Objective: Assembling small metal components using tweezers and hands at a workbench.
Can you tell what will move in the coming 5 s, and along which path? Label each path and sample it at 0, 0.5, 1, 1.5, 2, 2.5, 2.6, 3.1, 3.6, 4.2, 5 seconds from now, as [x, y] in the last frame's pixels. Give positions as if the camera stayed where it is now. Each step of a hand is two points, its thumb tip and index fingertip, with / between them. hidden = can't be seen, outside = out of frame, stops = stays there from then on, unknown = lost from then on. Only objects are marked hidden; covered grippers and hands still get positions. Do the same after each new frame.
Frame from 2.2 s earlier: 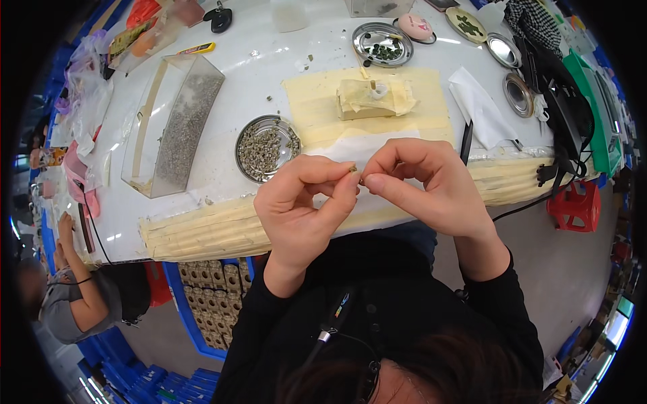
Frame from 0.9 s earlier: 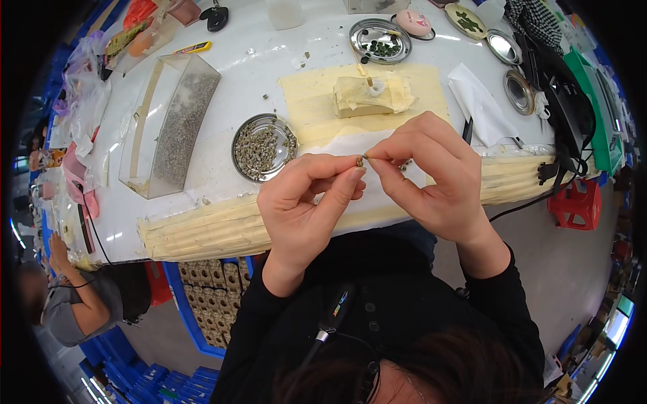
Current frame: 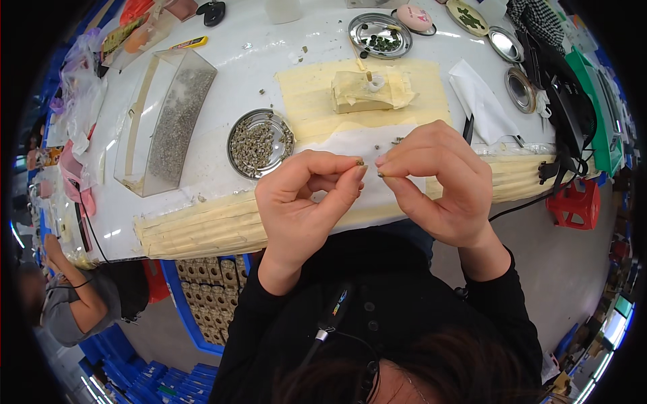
small metal component: [360, 163] [355, 156] [352, 152] [352, 155] [350, 153] [349, 163] [351, 167] [349, 179] [344, 183] [343, 177] [344, 164]
tiny brass insert: [381, 175] [376, 169] [372, 169] [359, 152] [365, 163] [371, 175] [372, 179] [370, 188] [366, 195] [362, 184] [350, 163]
left hand: [357, 175]/[354, 162] [348, 167]/[351, 153] [344, 162]/[345, 152] [343, 164]/[344, 158] [340, 161]/[343, 152] [342, 172]/[340, 156] [342, 177]/[340, 161] [345, 188]/[338, 174] [343, 191]/[333, 176] [340, 188]/[334, 172] [334, 175]/[335, 154]
right hand: [391, 174]/[392, 167] [382, 175]/[383, 164] [377, 172]/[377, 161] [372, 158]/[376, 151] [373, 165]/[374, 158] [375, 179]/[376, 168] [376, 181]/[377, 170] [376, 191]/[376, 182] [372, 195]/[372, 187] [371, 186]/[373, 179] [362, 167]/[370, 159]

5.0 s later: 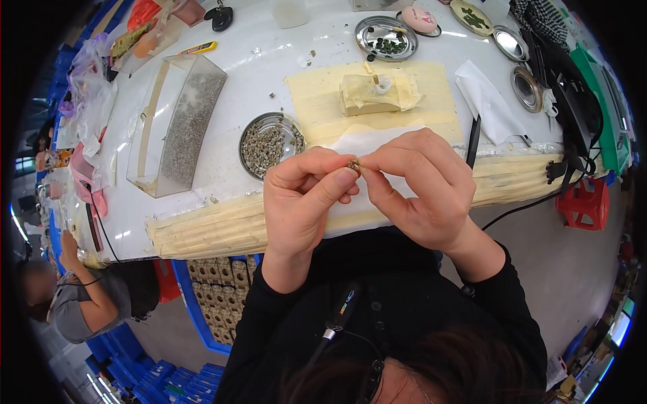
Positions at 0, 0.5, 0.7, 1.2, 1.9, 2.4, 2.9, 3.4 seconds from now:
small metal component: [353, 166] [353, 165] [355, 166] [355, 173] [356, 178] stops
left hand: [344, 177]/[344, 156] [347, 174]/[343, 160] [347, 176]/[344, 162] [349, 182]/[345, 170] [348, 188]/[346, 172] stops
right hand: [371, 169]/[378, 160] [371, 172]/[378, 160] [377, 173]/[378, 160] [374, 180]/[375, 168] [373, 186]/[376, 173] stops

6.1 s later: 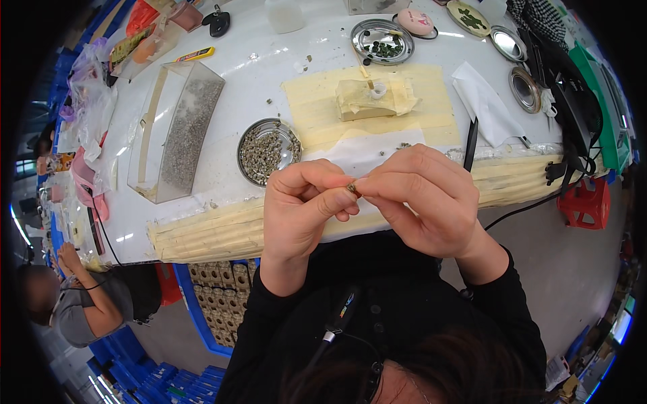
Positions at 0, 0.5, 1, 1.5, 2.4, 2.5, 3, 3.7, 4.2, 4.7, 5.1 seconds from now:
small metal component: [352, 188] [351, 186] [353, 176] [357, 174] [369, 190] [370, 190] [368, 186] [378, 182] [378, 179] [375, 181] [376, 187]
right hand: [369, 193]/[370, 180] [370, 191]/[370, 180] [374, 184]/[376, 171] [378, 179]/[379, 168] [387, 189]/[387, 178] [384, 189]/[386, 179] [389, 185]/[387, 175] [394, 182]/[392, 170] [391, 175]/[393, 168] [388, 174]/[390, 170] [389, 178]/[393, 177]

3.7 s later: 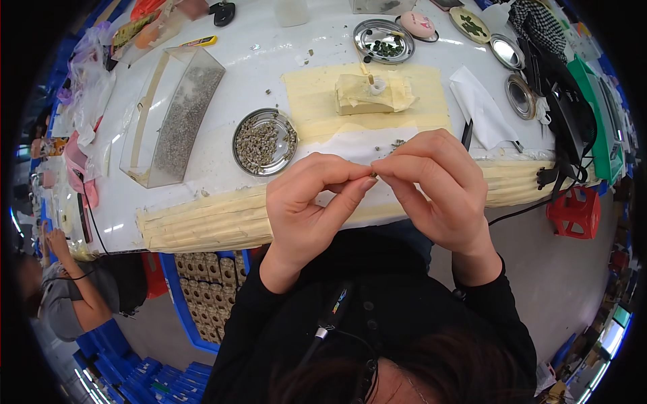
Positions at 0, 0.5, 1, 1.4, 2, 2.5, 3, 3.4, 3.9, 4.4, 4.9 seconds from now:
small metal component: [373, 176] [373, 172] [369, 175] [370, 181] [369, 178] [372, 180] [372, 181] [372, 183] [369, 191] stops
left hand: [359, 179]/[360, 174] [361, 185]/[359, 169] [357, 181]/[353, 168] [358, 181]/[356, 173] [359, 181]/[356, 171] [360, 180]/[357, 174] [360, 183]/[357, 174] [362, 183]/[358, 175] [361, 190]/[358, 181] stops
right hand: [389, 176]/[388, 163] [386, 169]/[388, 161] [383, 168]/[385, 164] [384, 171]/[388, 171] [381, 181]/[387, 175] [383, 176]/[390, 171] [382, 177]/[389, 172] [380, 177]/[387, 173] [377, 183]/[373, 185] [374, 183]/[368, 188] [374, 184]/[371, 191]

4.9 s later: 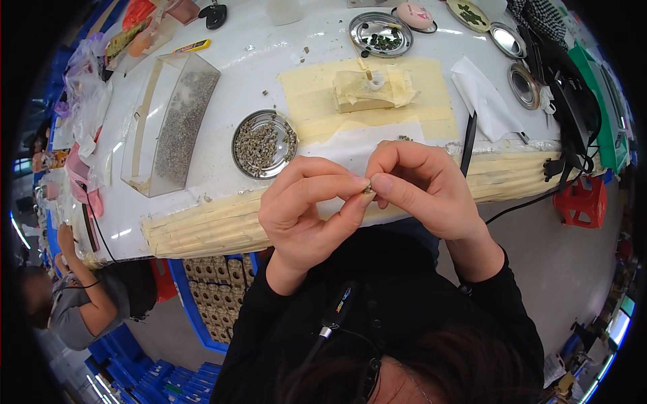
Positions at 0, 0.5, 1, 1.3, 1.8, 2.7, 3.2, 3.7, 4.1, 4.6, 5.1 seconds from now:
small metal component: [368, 189] [368, 188] [368, 186] [369, 185] [368, 187] [367, 186] [365, 181] [370, 180] [370, 180] [371, 182] [362, 170]
left hand: [361, 193]/[357, 180] [361, 195]/[356, 178] [360, 192]/[355, 175] [356, 190]/[356, 178] [354, 189]/[354, 178] [355, 189]/[353, 180] [355, 185]/[350, 176] [362, 184]/[356, 174] [357, 183]/[356, 174] [357, 184]/[356, 175] [355, 177]/[355, 170]

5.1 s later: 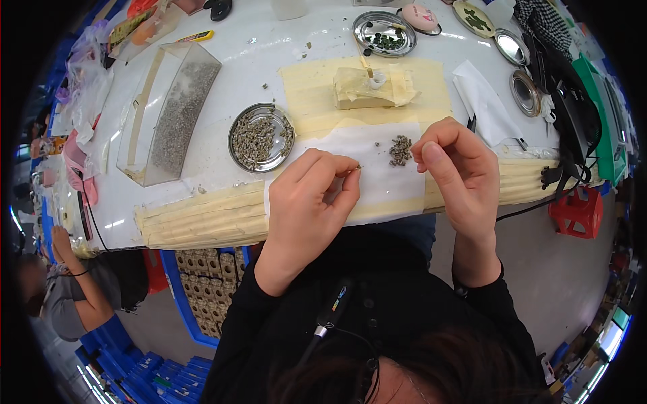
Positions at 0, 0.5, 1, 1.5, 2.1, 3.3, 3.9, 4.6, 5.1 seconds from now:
small metal component: [358, 168] [348, 159] [348, 159] [348, 159] [348, 159] hidden hidden hidden hidden
left hand: [351, 175]/[351, 167] [325, 171]/[324, 156] [299, 175]/[293, 174] [266, 151]/[259, 147] [266, 128]/[260, 127] [359, 157]/[361, 137] [369, 165]/[367, 143] [370, 162]/[364, 146] [359, 157]/[350, 141]
right hand: [424, 151]/[419, 152] [428, 153]/[424, 154] [429, 154]/[429, 153] [451, 144]/[454, 148] [445, 144]/[449, 149] [376, 145]/[386, 137] [381, 147]/[387, 139] [382, 147]/[389, 138] [382, 152]/[374, 135]

